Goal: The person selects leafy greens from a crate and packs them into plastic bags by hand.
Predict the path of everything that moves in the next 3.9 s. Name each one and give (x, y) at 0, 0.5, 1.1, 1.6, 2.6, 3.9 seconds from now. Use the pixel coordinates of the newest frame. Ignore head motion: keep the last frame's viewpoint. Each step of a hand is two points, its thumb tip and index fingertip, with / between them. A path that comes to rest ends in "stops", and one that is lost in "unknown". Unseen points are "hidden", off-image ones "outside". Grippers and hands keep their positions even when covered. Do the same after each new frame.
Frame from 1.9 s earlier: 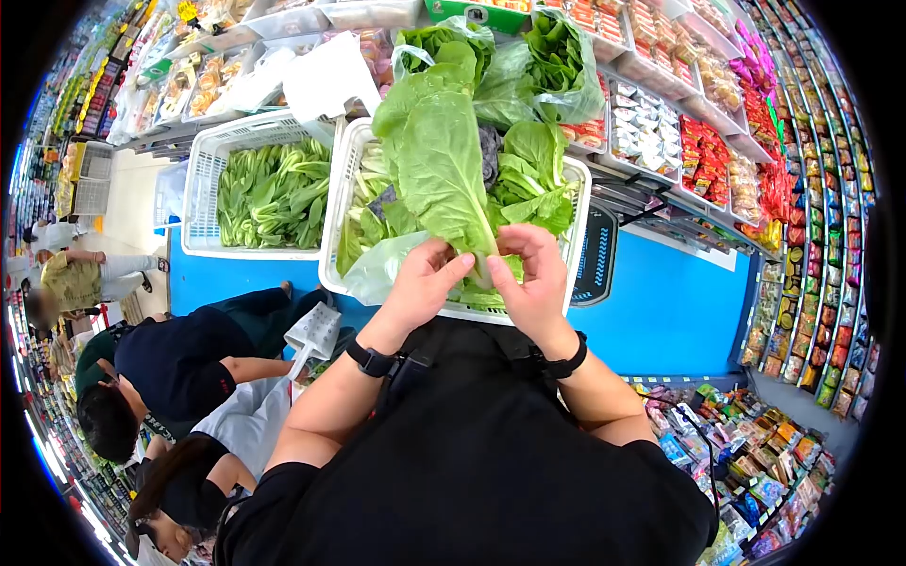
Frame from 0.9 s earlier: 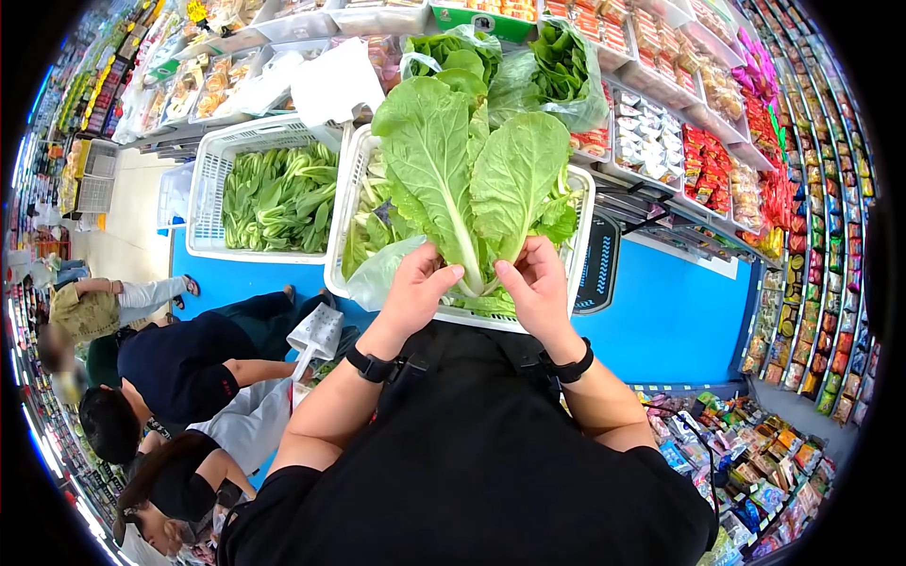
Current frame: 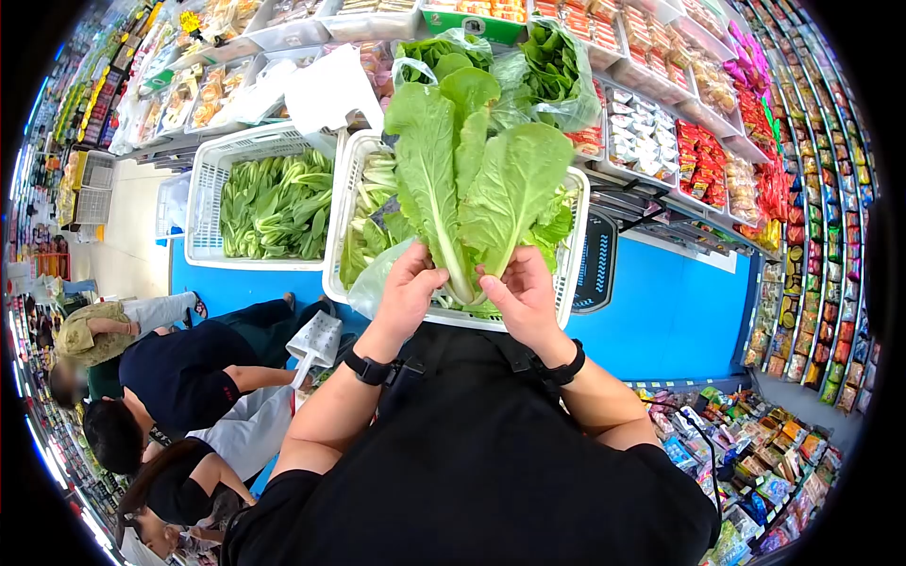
clear plastic produce bag: (374, 283) (371, 298) (392, 264) (362, 285) (371, 287) (370, 285)
leafy green bok choy: (450, 184) (414, 208) (407, 212) (378, 208) (399, 214) (534, 234)
large green leaf: (512, 192) (396, 257) (367, 283) (603, 204) (572, 198) hidden
left hand: (438, 269)/(452, 242) (457, 277)/(457, 229) (447, 288)/(462, 245) (410, 252)/(421, 213) (443, 262)/(447, 241) (432, 276)/(433, 268)
right hand: (485, 276)/(496, 255) (447, 316)/(454, 296) (443, 331)/(448, 313) (523, 280)/(527, 277) (504, 265)/(504, 252) (539, 250)/(532, 211)

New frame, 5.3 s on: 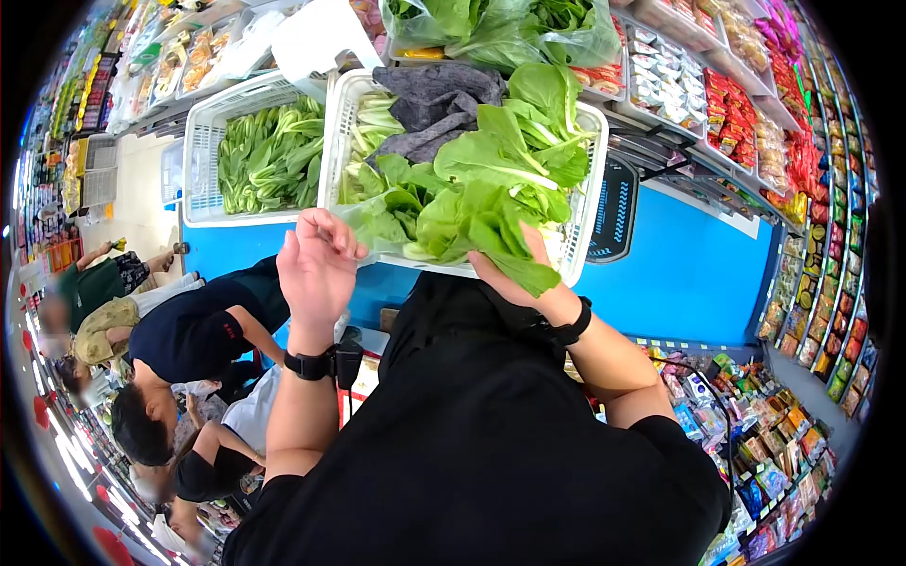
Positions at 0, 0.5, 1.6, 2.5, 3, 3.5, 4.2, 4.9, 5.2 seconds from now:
clear plastic produce bag: (382, 226) (410, 220) (393, 203) (408, 176) (394, 187) (408, 194) (400, 196) (434, 211) (428, 203)
leafy green bok choy: (488, 231) (463, 176) (417, 200) hidden hidden hidden hidden hidden hidden
leafy green bok choy: hidden hidden hidden hidden hidden (501, 240) (501, 240) (529, 230) (549, 193)
left hand: (286, 228)/(328, 224) (327, 168)/(361, 186) (319, 131)/(353, 146) (294, 141)/(343, 158) (260, 173)/(307, 183) (246, 175)/(298, 183) (250, 177)/(306, 183) (316, 170)/(370, 187) (307, 173)/(357, 189)
right hand: (479, 248)/(474, 222) (476, 204)/(466, 180) (453, 231)/(451, 212) (487, 178)/(493, 173) (473, 180)/(477, 177) (509, 174)/(513, 178) (545, 244)/(547, 244) (579, 226)/(581, 216) (629, 200)/(620, 197)

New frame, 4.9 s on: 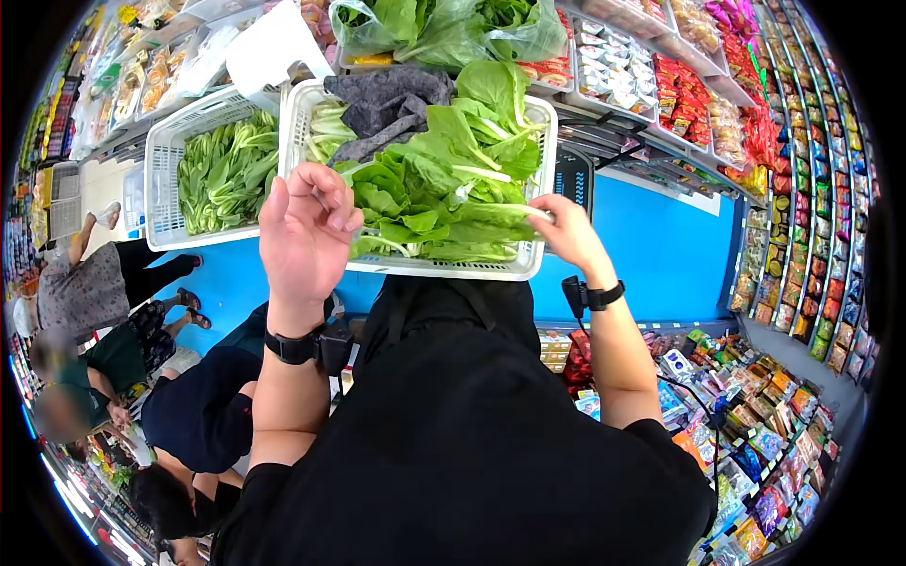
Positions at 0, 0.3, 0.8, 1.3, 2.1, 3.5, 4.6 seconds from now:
clear plastic produce bag: (385, 205) (379, 198) (417, 186) (492, 210) (488, 212) (562, 225) (563, 225)
leafy green bok choy: (484, 222) (501, 184) (499, 128) (564, 96) (471, 102) (640, 147) (534, 213)
left hand: (271, 173)/(323, 187) (262, 177)/(310, 189) (301, 198)/(343, 203) (414, 192)/(428, 198) (566, 205)/(545, 175) (502, 220)/(504, 208) (509, 229)/(530, 228)
right hand: (534, 213)/(535, 204) (581, 183)/(572, 181) (514, 194)/(502, 165) (599, 172)/(568, 140) (562, 248)/(571, 168) (645, 155)/(631, 121) (541, 246)/(538, 196)

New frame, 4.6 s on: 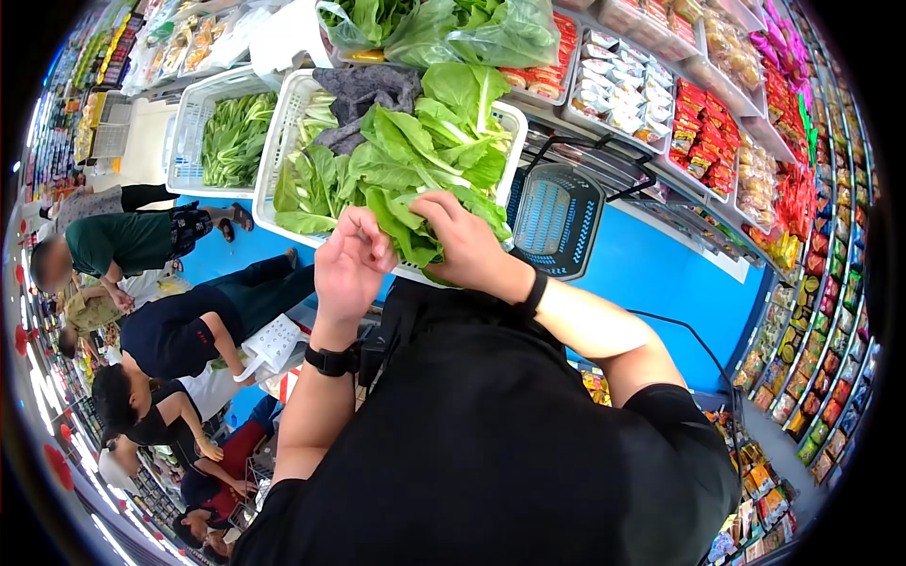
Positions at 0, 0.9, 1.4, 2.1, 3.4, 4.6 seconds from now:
clear plastic produce bag: (411, 231) (306, 195) (242, 214) (210, 223) (275, 235) (346, 228)
leafy green bok choy: hidden (422, 238) (422, 238) (422, 238) (384, 151) (546, 142)
left hand: (333, 223)/(371, 227) (158, 231)/(188, 200) (120, 260)/(139, 230) (124, 289)/(141, 264) (352, 219)/(369, 206) (257, 215)/(298, 202)
right hand: (425, 254)/(411, 199) (507, 124)/(508, 120) (425, 181)/(434, 171) (436, 250)/(440, 244) (389, 176)/(356, 229) (469, 174)/(471, 136)

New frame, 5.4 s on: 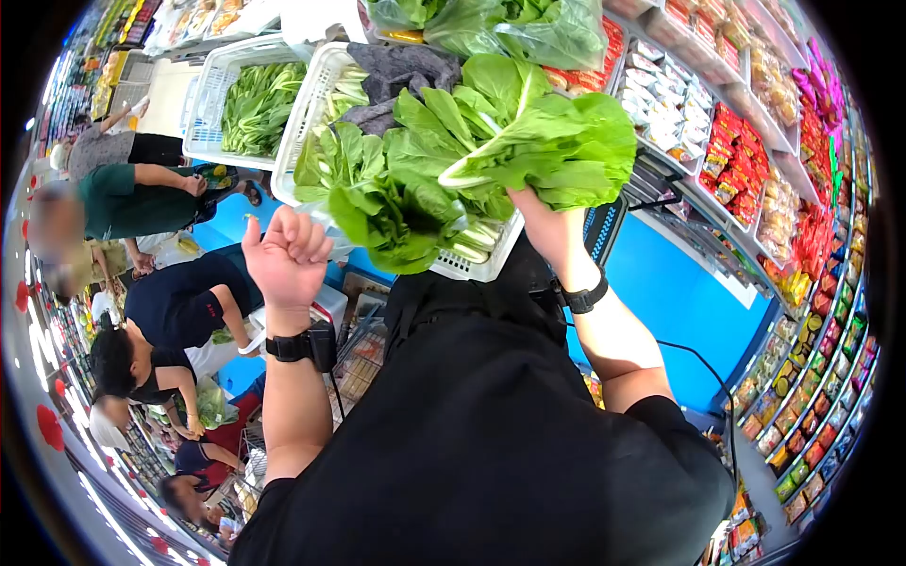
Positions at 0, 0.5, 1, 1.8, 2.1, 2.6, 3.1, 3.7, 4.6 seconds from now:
clear plastic produce bag: (379, 224) (385, 220) (435, 211) (446, 178) (446, 175) (440, 175) (420, 183) (408, 191) (393, 202)
leafy green bok choy: (552, 153) (510, 180) (463, 174) (441, 188) (434, 187) (435, 190) hidden hidden hidden
left hand: (251, 211)/(284, 236) (261, 173)/(291, 205) (348, 177)/(380, 212) (343, 167)/(379, 192) (352, 158)/(388, 186) (344, 164)/(379, 193) (316, 175)/(353, 202) (282, 182)/(318, 208) (262, 201)/(297, 224)
right hand: (506, 177)/(510, 157) (485, 211)/(492, 191) (470, 184)/(470, 164) (481, 205)/(487, 119) (478, 199)/(465, 192) (465, 215)/(461, 208) (439, 222)/(429, 214) (490, 174)/(494, 178) (490, 177)/(498, 174)

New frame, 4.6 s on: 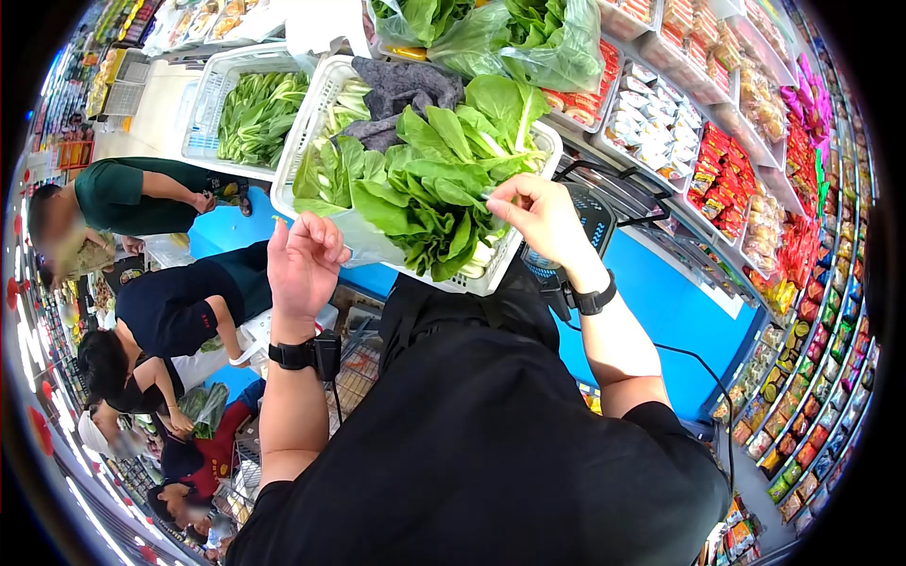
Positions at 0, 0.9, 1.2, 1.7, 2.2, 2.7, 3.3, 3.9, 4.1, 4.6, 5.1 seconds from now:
clear plastic produce bag: (408, 219) (404, 242) (397, 232) (390, 233) (397, 245) (407, 222) (422, 188) (431, 242) (436, 260) (414, 259) (425, 272)
left hand: (276, 213)/(312, 237) (284, 215)/(322, 237) (266, 220)/(301, 238) (249, 228)/(285, 241) (266, 226)/(303, 242) (269, 222)/(324, 243) (256, 124)/(314, 156) (344, 226)/(364, 242) (402, 287)/(406, 298) (352, 298)/(357, 295) (354, 236)/(359, 235)
right hand: (498, 198)/(505, 195) (476, 258)/(481, 255) (469, 230)/(480, 234) (471, 234)/(481, 233) (470, 249)/(479, 251) (486, 225)/(486, 227) (509, 168)/(516, 184) (514, 239)/(514, 249) (525, 263)/(525, 271) (521, 287)/(515, 299) (531, 302)/(533, 298)

